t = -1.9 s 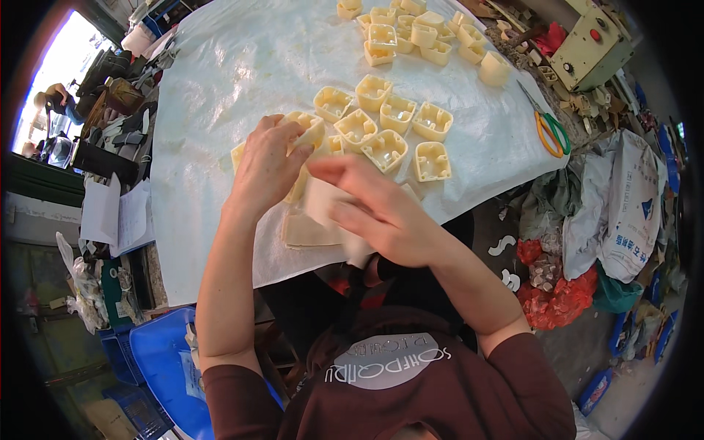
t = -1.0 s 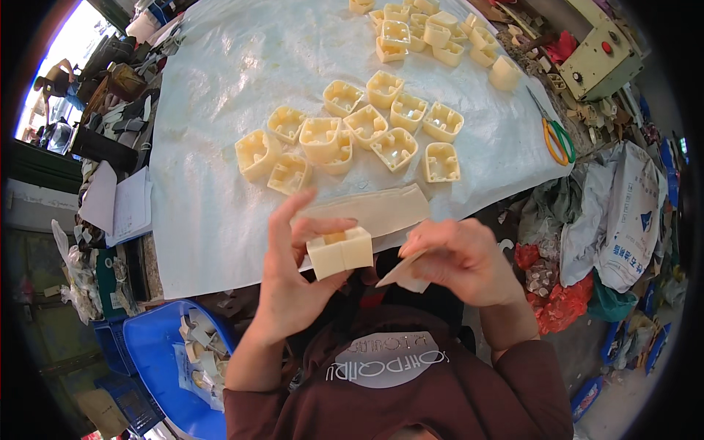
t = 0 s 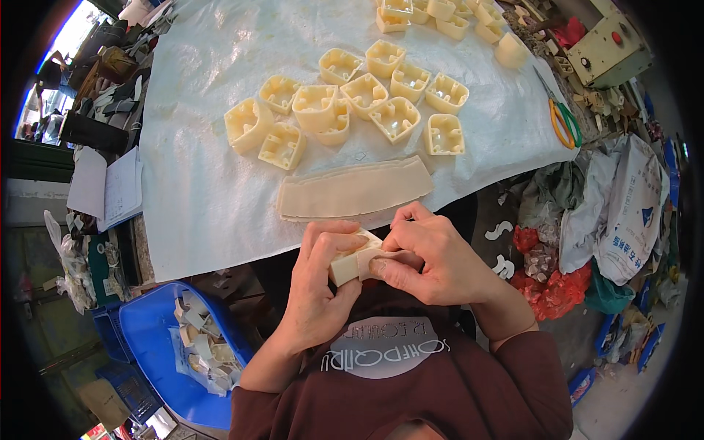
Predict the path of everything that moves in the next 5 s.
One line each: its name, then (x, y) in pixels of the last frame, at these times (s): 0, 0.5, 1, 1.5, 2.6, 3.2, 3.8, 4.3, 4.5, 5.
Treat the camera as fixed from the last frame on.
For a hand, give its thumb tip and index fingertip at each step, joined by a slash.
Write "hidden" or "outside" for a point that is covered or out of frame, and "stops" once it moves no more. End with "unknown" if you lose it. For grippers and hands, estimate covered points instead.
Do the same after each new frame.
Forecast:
cream plastic heel block: (354, 258) (341, 250) (350, 254) (348, 262) (356, 277) (362, 255) (364, 259) (375, 237) (374, 236) (357, 229)
beige leather strip: (381, 263) (382, 252) (418, 230) (421, 233) (411, 232) (427, 224) (426, 226) (407, 227) (404, 226) (413, 231)
left hand: (345, 279)/(359, 245) (360, 271)/(353, 244) (370, 301)/(364, 266) (356, 303)/(346, 270) (353, 326)/(357, 292) (391, 292)/(362, 265) (382, 297)/(351, 271) (351, 261)/(351, 230) (351, 259)/(349, 232) (391, 267)/(358, 231)
right hand: (377, 271)/(391, 263) (390, 280)/(413, 238) (398, 300)/(376, 206) (426, 228)/(422, 212) (398, 232)/(392, 222) (399, 230)/(389, 221) (401, 241)/(398, 223) (408, 206)/(401, 184) (409, 204)/(400, 184) (401, 234)/(400, 226)

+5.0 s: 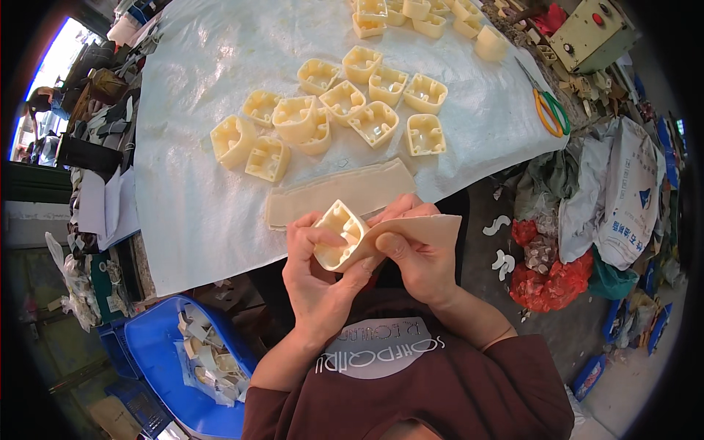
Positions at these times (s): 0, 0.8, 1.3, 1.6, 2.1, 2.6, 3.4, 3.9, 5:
cream plastic heel block: (340, 235) (355, 268) (353, 246) (359, 253) (372, 263) (368, 271) (357, 233) (352, 241) (373, 265)
beige leather strip: (394, 233) (386, 260) (384, 250) (384, 258) (378, 262) (384, 275) (361, 231) (354, 237) (375, 265)
left hand: (376, 270)/(341, 237) (369, 321)/(356, 277) (381, 271)/(330, 216) (379, 274)/(349, 213) (395, 284)/(366, 248) (376, 308)/(366, 225) (359, 263)/(321, 184) (313, 240)/(339, 181) (340, 217)/(359, 182)
right hand: (381, 238)/(381, 229) (384, 243)/(392, 232) (390, 241)/(395, 231) (393, 259)/(396, 246) (401, 290)/(356, 201) (389, 285)/(353, 212) (370, 250)/(348, 197) (347, 287)/(352, 199) (371, 229)/(357, 234)

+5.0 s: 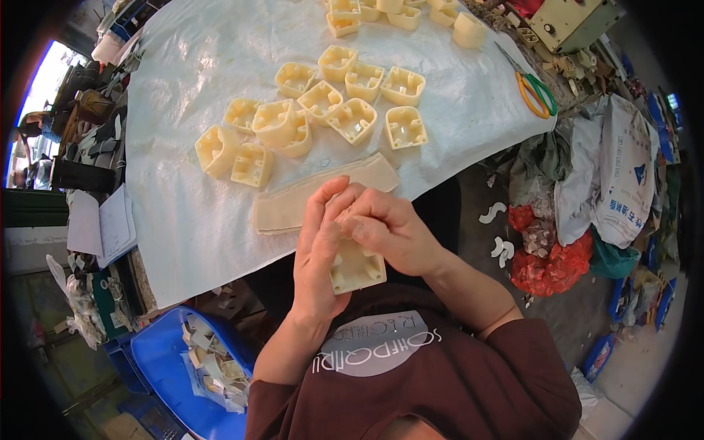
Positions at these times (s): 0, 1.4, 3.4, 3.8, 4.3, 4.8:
cream plastic heel block: (357, 262) (354, 203) (338, 233) (331, 247) (250, 269) (184, 348)
beige leather strip: (360, 262) (362, 205) (340, 233) (332, 251) (250, 269) (184, 348)
left hand: (318, 217)/(340, 180) (323, 247)/(298, 176) (366, 248)/(332, 193) (351, 256)/(338, 226) (230, 259)/(276, 244) (188, 343)/(170, 345)
right hand: (352, 226)/(339, 232) (349, 247)/(355, 170) (370, 263)/(354, 197) (337, 265)/(333, 212) (351, 210)/(346, 202) (318, 230)/(318, 218)

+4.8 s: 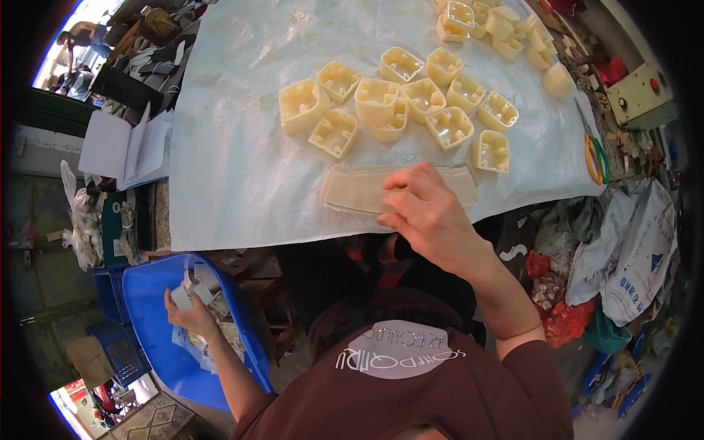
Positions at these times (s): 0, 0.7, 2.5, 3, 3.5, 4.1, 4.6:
cream plastic heel block: (376, 100) (376, 100) (365, 97) (412, 176) (404, 232) (412, 231) (403, 226)
beige leather strip: (380, 188) (390, 188) (556, 201) (484, 224) (431, 254) (436, 247) (433, 241)
left hand: (188, 293)/(168, 289) (206, 240)/(189, 224) (379, 122)/(379, 75) (404, 195)/(422, 143) (398, 259)/(421, 222) (404, 256)/(426, 219) (416, 252)/(416, 224)
right hand: (387, 221)/(394, 209) (390, 206)/(384, 202) (573, 201)/(573, 189) (494, 227)/(503, 212) (437, 256)/(454, 249) (441, 251)/(458, 246) (444, 247)/(477, 228)

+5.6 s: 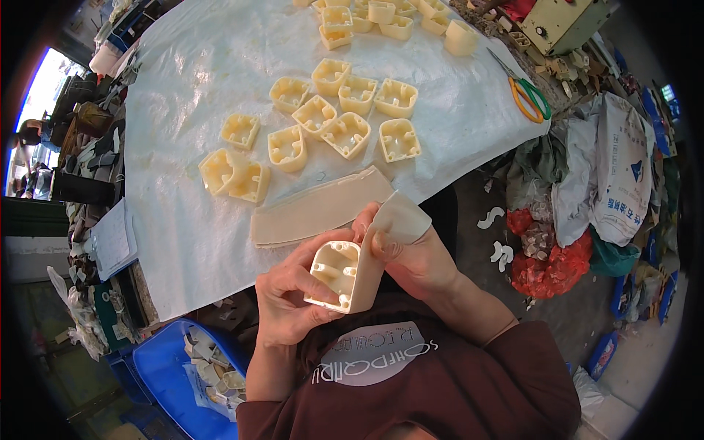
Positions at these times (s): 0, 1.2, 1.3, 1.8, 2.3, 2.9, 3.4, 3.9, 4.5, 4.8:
cream plastic heel block: (339, 276) (337, 247) (337, 248) (346, 275) (342, 252) (363, 273) (347, 263) (348, 237) (338, 234) (339, 240)
beige leather strip: (385, 233) (395, 217) (393, 215) (381, 253) (370, 246) (368, 268) (368, 263) (351, 234) (339, 231) (339, 237)
left hand: (342, 320)/(337, 299) (377, 271)/(317, 230) (373, 275)/(320, 238) (367, 318)/(342, 272) (370, 277)/(314, 211) (378, 287)/(358, 258) (365, 303)/(350, 229) (367, 291)/(307, 194) (338, 256)/(319, 193) (286, 251)/(322, 194)
right hand: (380, 236)/(365, 231) (374, 236)/(366, 215) (378, 237)/(371, 220) (378, 248)/(388, 237) (376, 255)/(384, 240) (389, 299)/(343, 213) (404, 284)/(348, 193) (353, 276)/(329, 190) (347, 266)/(336, 186) (340, 286)/(336, 196)

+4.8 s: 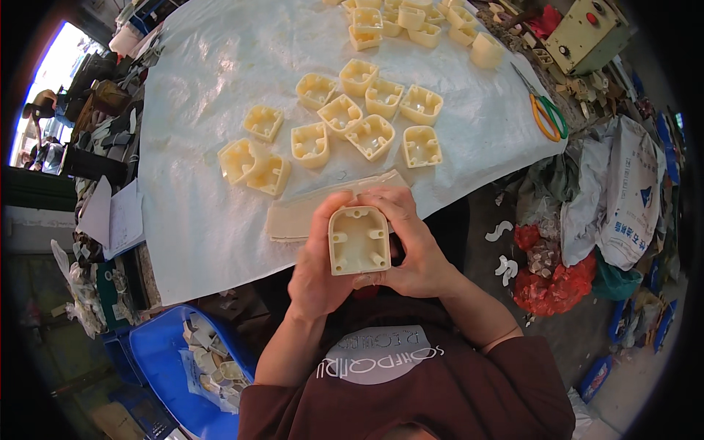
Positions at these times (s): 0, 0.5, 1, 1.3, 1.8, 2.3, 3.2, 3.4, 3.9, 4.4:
cream plastic heel block: (359, 240) (354, 262) (371, 274) (353, 253) (361, 233) (367, 216) (380, 261) (389, 266) (378, 247) (332, 247)
beige leather strip: (360, 236) (355, 258) (371, 270) (353, 250) (352, 245) (367, 216) (383, 248) (395, 269) (376, 238) (337, 255)
left hand: (308, 246)/(345, 193) (322, 228)/(349, 196) (319, 243)/(350, 191) (332, 219)/(337, 184) (288, 217)/(336, 182) (364, 236)/(351, 188) (385, 273)/(384, 214) (393, 274)/(396, 227) (367, 236)/(372, 214) (340, 258)/(327, 229)
right hand: (353, 285)/(360, 196) (355, 301)/(344, 224) (365, 233)/(352, 239) (364, 247)/(343, 217) (362, 287)/(358, 211) (367, 248)/(374, 186) (395, 227)/(371, 214) (387, 245)/(370, 242) (395, 242)/(368, 207) (403, 237)/(378, 189)

